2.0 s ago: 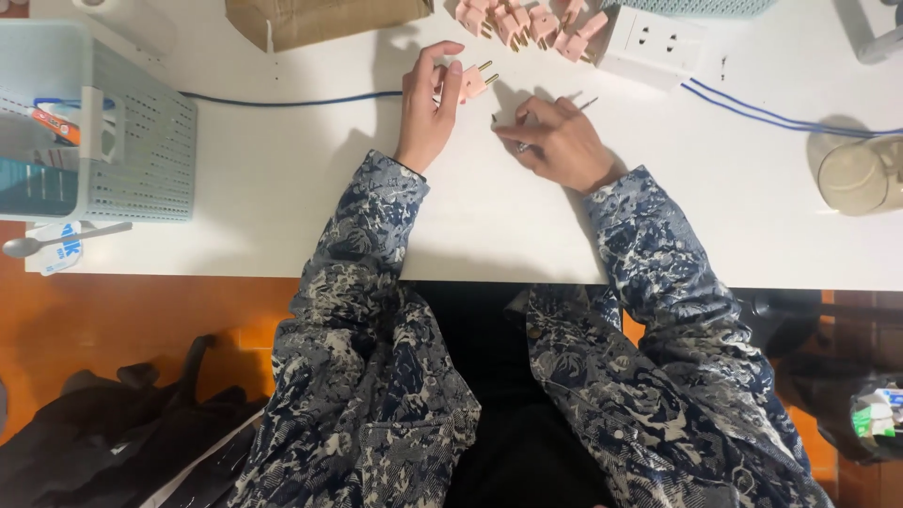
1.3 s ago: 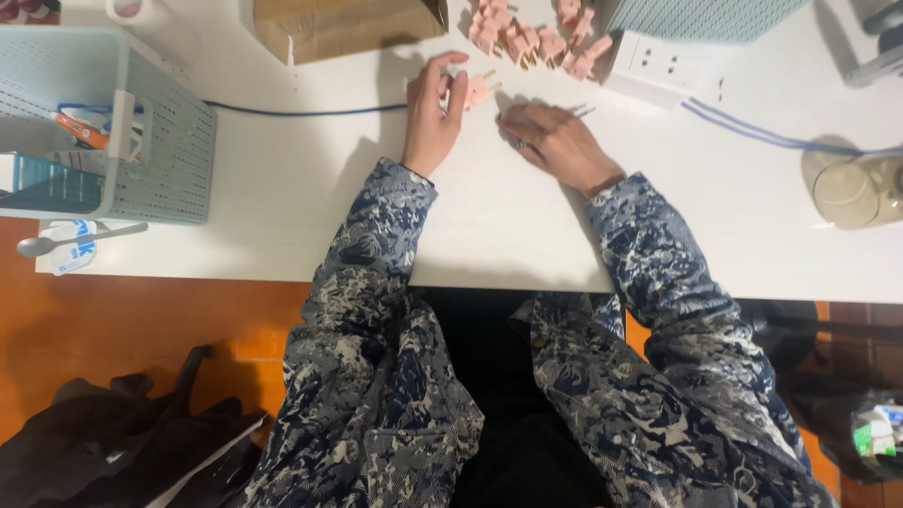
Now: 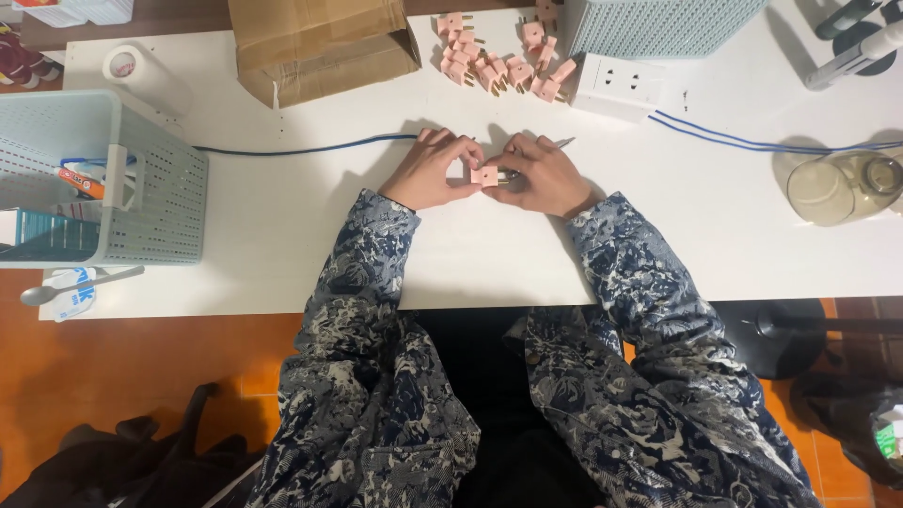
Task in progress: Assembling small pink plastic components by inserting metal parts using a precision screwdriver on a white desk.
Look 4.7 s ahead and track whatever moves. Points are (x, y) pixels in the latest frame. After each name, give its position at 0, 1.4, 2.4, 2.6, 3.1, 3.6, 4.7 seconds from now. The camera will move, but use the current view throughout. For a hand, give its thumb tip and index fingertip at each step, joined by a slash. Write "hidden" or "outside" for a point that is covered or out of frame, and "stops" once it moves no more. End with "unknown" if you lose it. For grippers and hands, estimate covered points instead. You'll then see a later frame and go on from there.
pink plug cover: (485, 175) (514, 139) (514, 139) (514, 139) (514, 139) (514, 139) hidden
small clear-handled screwdriver: (547, 150) (545, 118) (549, 107) (548, 105) (548, 100) (524, 113) (525, 114)
blue cable with stripped end: (310, 150) (310, 150) (310, 150) (310, 150) (309, 152) (311, 153) (330, 161)
tiny pink cord clamp: hidden hidden (468, 139) (476, 142) (489, 142) stops
left hand: (479, 189)/(478, 160) (490, 182)/(486, 167) (471, 153)/(466, 136) (479, 149)/(474, 135) (420, 137)/(417, 121) (426, 138)/(424, 135) (483, 155)/(476, 158)
right hand: (486, 192)/(489, 163) (538, 127)/(532, 97) (561, 104)/(561, 94) unknown

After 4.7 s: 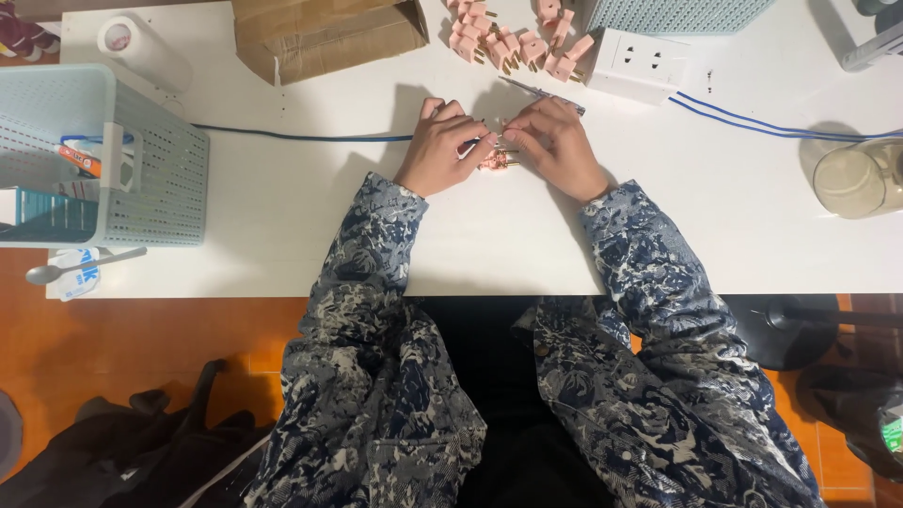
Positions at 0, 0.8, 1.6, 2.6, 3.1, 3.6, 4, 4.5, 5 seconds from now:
left hand: (497, 136)/(488, 139) (501, 160)/(489, 151) (502, 151)/(491, 144) (495, 144)/(497, 138) (499, 143)/(498, 137) (489, 130)/(487, 147) (493, 137)/(481, 156) (494, 142)/(482, 159) (498, 149)/(492, 158)
right hand: (507, 135)/(507, 126) (512, 154)/(519, 144) (511, 152)/(511, 136) (502, 143)/(503, 137) (501, 143)/(504, 137) (511, 132)/(511, 126) (508, 137)/(508, 129) (502, 147)/(504, 136) (499, 147)/(505, 139)

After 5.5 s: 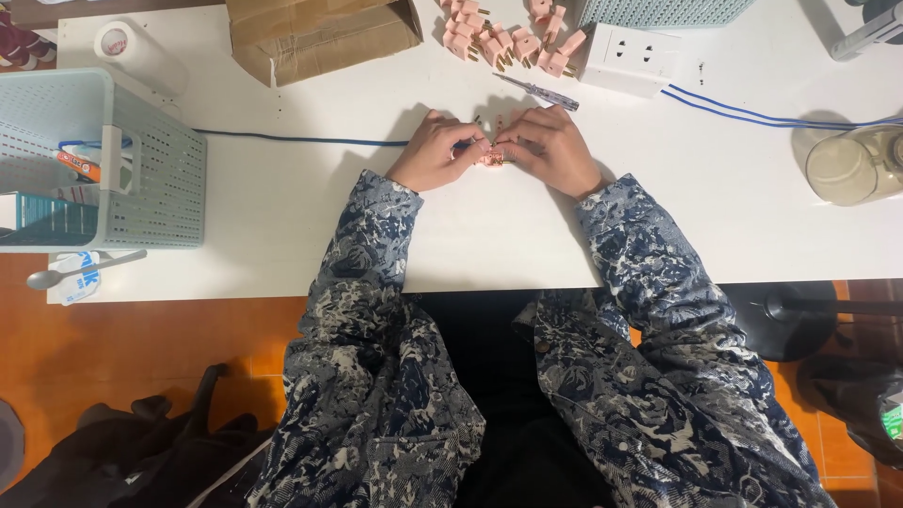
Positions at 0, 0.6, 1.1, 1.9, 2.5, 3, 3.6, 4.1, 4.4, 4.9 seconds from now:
left hand: (488, 146)/(481, 155) (489, 171)/(490, 135) (482, 166)/(488, 146) (479, 166)/(492, 143) (480, 166)/(491, 147) (483, 169)/(491, 156) (482, 170)/(489, 149) stops

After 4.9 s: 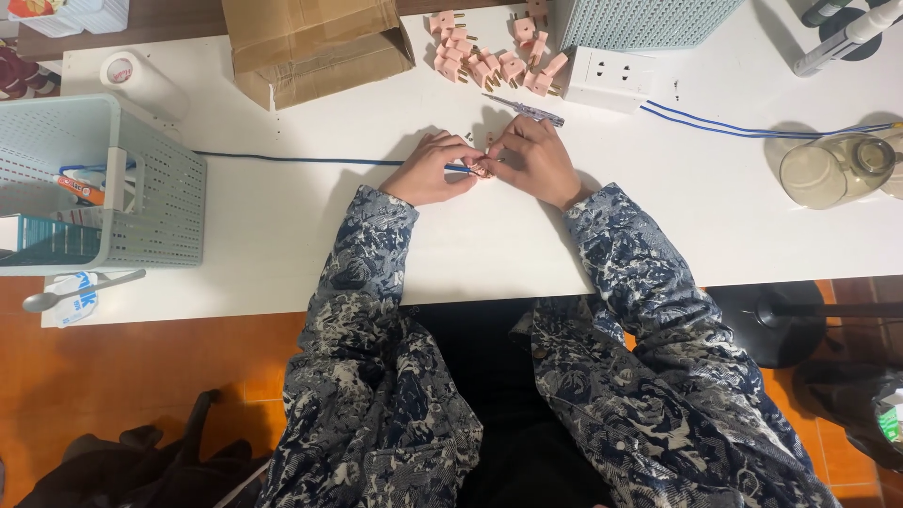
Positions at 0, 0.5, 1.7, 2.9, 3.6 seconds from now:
right hand: (485, 163)/(493, 155) (485, 163)/(491, 155) (484, 165)/(489, 157) (496, 174)/(503, 163) (496, 180)/(495, 170)

